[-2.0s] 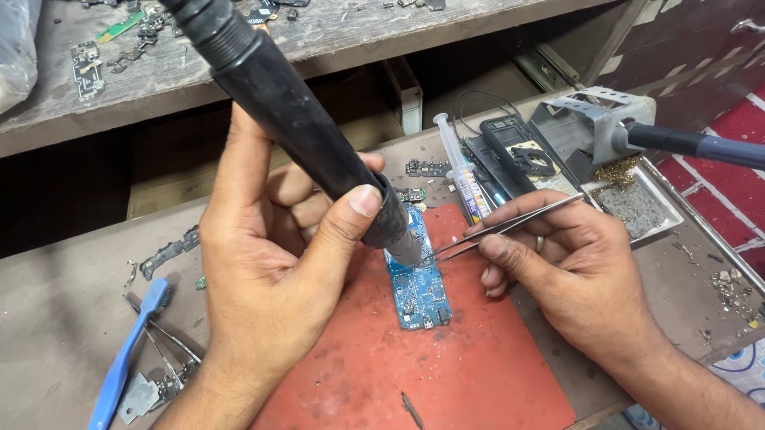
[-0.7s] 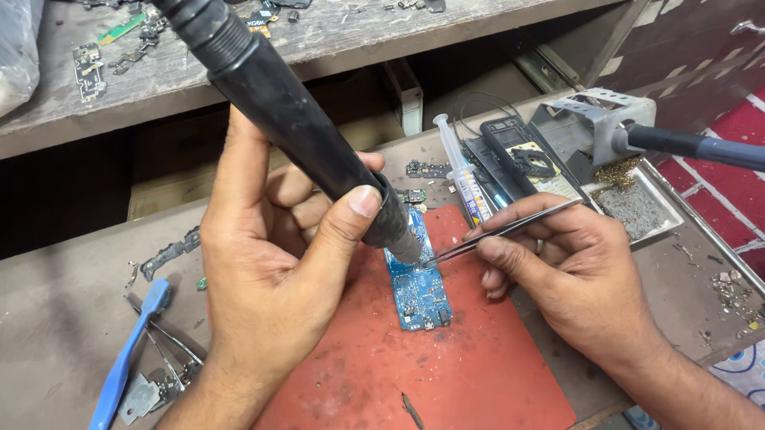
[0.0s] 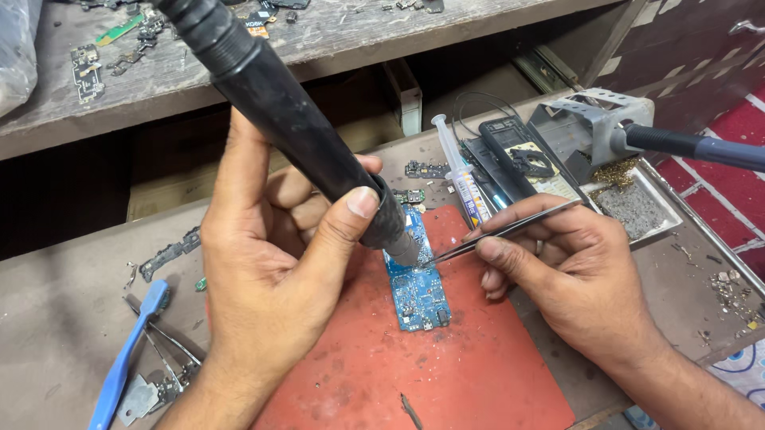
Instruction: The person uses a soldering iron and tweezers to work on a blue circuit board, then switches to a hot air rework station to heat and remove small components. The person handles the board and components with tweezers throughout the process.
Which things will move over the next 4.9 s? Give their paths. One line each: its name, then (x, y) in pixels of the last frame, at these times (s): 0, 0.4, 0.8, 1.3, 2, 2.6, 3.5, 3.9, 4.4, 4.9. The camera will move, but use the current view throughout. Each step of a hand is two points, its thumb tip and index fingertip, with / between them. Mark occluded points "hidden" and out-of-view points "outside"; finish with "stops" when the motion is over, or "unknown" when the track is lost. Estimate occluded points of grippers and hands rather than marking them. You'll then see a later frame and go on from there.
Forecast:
left hand: (359, 198)/(260, 82) (359, 200)/(259, 85) (358, 199)/(255, 85) (354, 196)/(248, 81) (353, 207)/(256, 100) (361, 199)/(258, 81) (362, 194)/(254, 76) (362, 194)/(254, 77) (366, 197)/(260, 78) (360, 194)/(253, 77)

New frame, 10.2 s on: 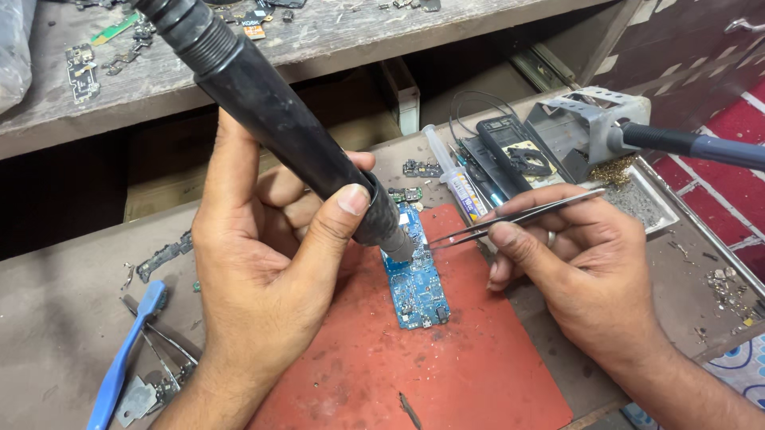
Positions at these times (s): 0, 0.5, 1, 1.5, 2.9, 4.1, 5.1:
metal tweezers: (516, 217) (531, 210) (529, 210) (548, 206) (510, 229) stops
left hand: (350, 198)/(249, 87) (353, 190)/(245, 70) (354, 193)/(248, 75) (352, 196)/(244, 82) (349, 196)/(246, 81) (353, 191)/(242, 68) (354, 198)/(242, 78)
right hand: (505, 232)/(502, 212) (513, 222)/(514, 204) (510, 223)/(514, 201) (521, 220)/(529, 197) (493, 246)/(490, 228) (491, 247)/(492, 227) (497, 241)/(496, 223)

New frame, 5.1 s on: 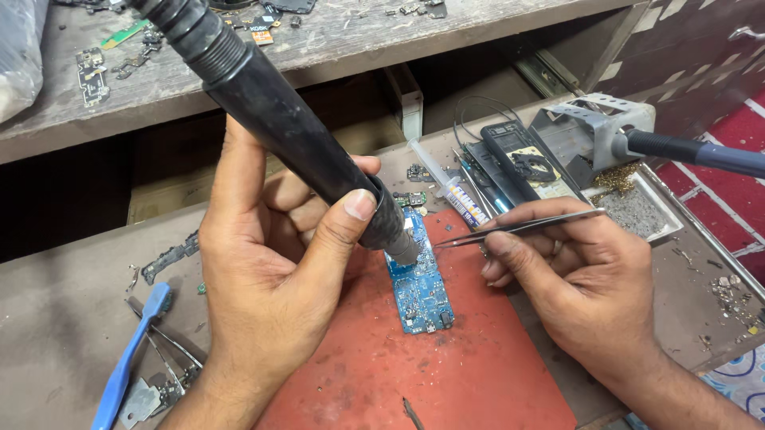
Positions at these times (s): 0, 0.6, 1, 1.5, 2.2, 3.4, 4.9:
right hand: (502, 241)/(501, 223) (508, 235)/(509, 213) (508, 238)/(510, 215) (502, 245)/(500, 224) (499, 249)/(498, 230) (515, 231)/(517, 211) (502, 240)/(503, 221)

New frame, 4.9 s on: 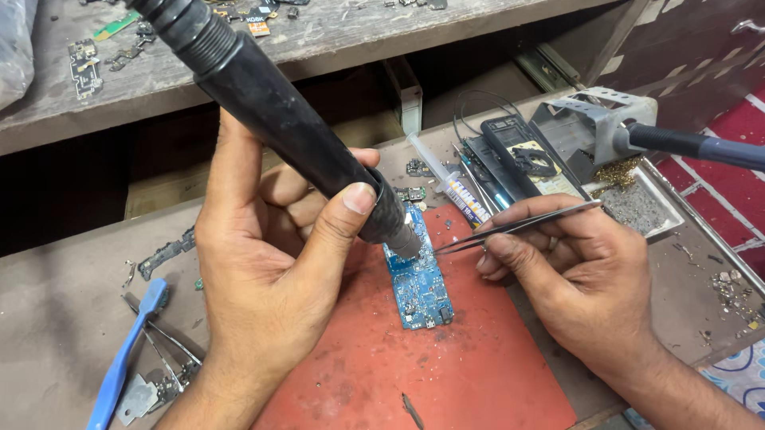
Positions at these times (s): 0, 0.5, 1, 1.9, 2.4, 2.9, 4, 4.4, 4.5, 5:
black hot air gun: (287, 124) (290, 126) (293, 130) (299, 138) (301, 138) (301, 135) stops
left hand: (358, 193)/(254, 78) (363, 189)/(252, 67) (360, 196)/(253, 81) (368, 199)/(261, 86) (368, 201)/(265, 91) (365, 200)/(263, 90) (365, 195)/(262, 86) (368, 198)/(266, 90) (365, 193)/(263, 78) (364, 196)/(264, 85)

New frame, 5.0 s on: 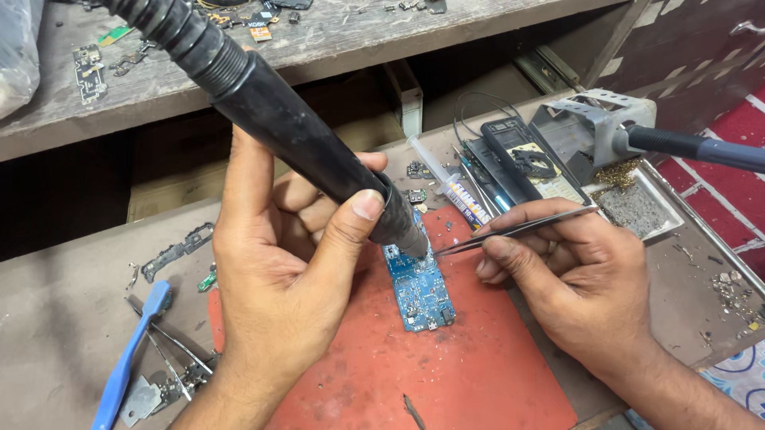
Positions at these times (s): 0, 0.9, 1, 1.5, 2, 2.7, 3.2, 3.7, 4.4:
right hand: (497, 243)/(496, 227) (497, 246)/(497, 226) (497, 247)/(495, 228) (495, 246)/(495, 229) (497, 247)/(496, 227) (497, 245)/(496, 226) (502, 242)/(500, 224) (508, 234)/(509, 214) (503, 244)/(500, 223)

